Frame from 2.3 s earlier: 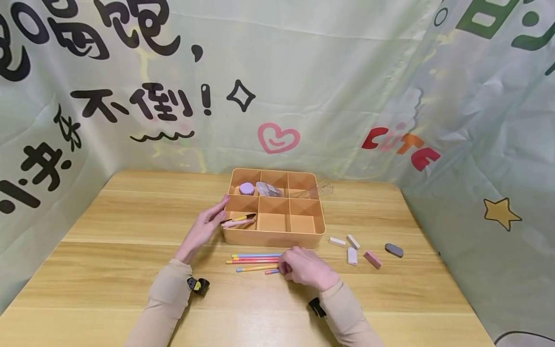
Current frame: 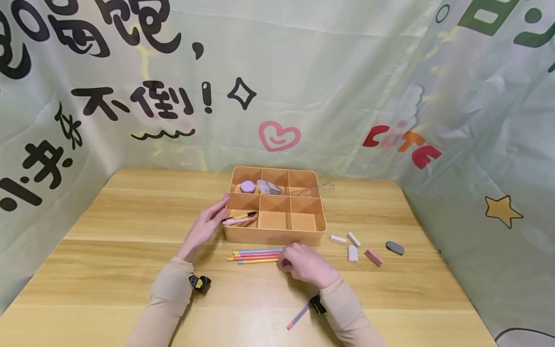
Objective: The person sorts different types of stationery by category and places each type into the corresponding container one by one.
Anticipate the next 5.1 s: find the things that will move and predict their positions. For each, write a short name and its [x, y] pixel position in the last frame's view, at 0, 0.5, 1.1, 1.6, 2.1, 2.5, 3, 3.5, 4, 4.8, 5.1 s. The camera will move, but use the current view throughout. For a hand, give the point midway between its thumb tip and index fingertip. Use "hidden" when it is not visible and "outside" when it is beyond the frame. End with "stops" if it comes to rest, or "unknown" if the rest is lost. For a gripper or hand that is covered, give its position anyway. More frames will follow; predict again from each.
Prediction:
purple pencil: [304, 309] [304, 309] [304, 309] [340, 338] [328, 308] [326, 273] [328, 242] [317, 215] [297, 206] hidden hidden
right hand: [294, 269] [287, 271] [307, 313] [342, 345] [329, 313] [327, 277] [330, 243] [324, 212] [300, 208] [278, 221] [277, 224]

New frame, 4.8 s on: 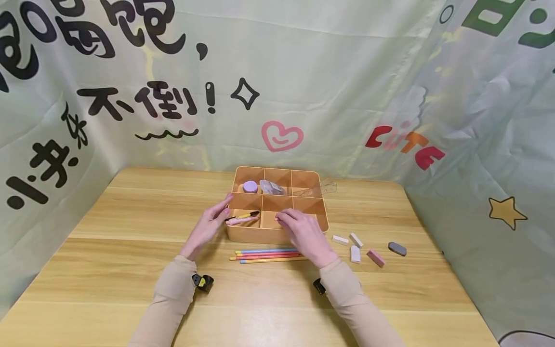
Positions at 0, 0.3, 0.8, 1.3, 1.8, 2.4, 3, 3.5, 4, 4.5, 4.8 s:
right hand: [281, 221] [279, 224] [282, 222] [293, 232] [276, 259] [272, 265] [273, 263] [274, 264] [277, 265] [276, 260] [272, 255]

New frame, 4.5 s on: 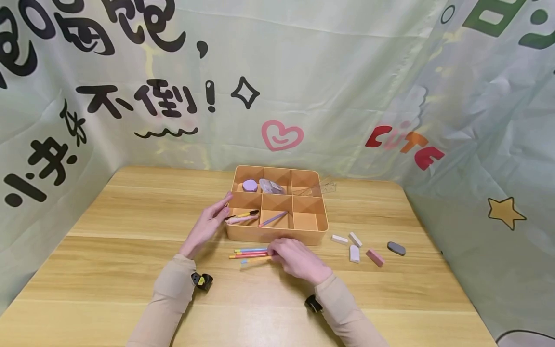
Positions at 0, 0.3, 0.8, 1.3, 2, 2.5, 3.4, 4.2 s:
yellow pencil with blue cap: [271, 257] [271, 253] [272, 247] [273, 237] [282, 221] [278, 223] [272, 221] [272, 221]
right hand: [275, 259] [271, 255] [275, 248] [275, 238] [282, 218] [280, 224] [288, 227] [326, 211]

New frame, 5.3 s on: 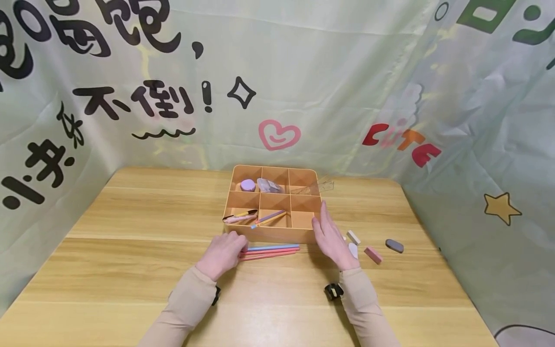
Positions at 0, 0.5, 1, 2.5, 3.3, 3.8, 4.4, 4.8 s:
red pencil with yellow cap: [263, 256] [262, 256] [262, 257] [270, 209] [259, 205] [264, 219] [266, 225] [268, 225]
left hand: [241, 256] [240, 255] [242, 257] [253, 229] [252, 215] [261, 221] [263, 228] [268, 232]

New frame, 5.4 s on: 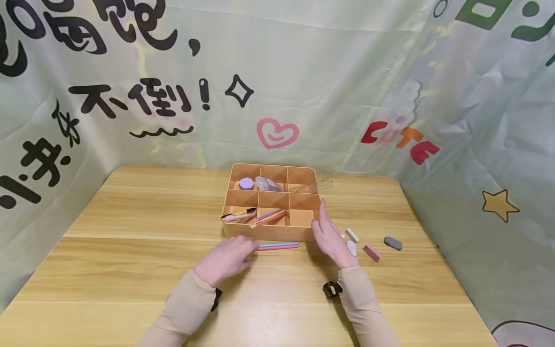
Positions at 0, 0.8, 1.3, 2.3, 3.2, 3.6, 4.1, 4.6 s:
red pencil with yellow cap: [266, 249] [264, 257] [265, 259] [276, 236] [261, 189] [255, 207] [263, 216] [265, 215]
left hand: [255, 260] [239, 258] [239, 256] [251, 245] [240, 206] [246, 213] [254, 218] [257, 220]

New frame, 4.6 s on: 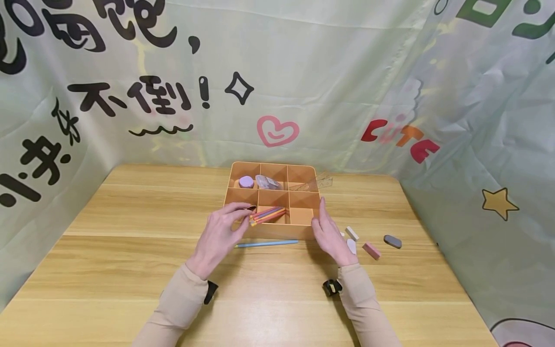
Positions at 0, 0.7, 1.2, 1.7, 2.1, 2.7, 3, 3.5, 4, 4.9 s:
blue pencil with yellow cap: [265, 244] [265, 244] [265, 244] [264, 249] [270, 252] [285, 236] [288, 222] [264, 204] [262, 211] [267, 215]
left hand: [256, 218] [260, 264] [248, 255] [239, 253] [246, 256] [262, 258] [266, 246] [251, 214] [254, 218] [243, 204]

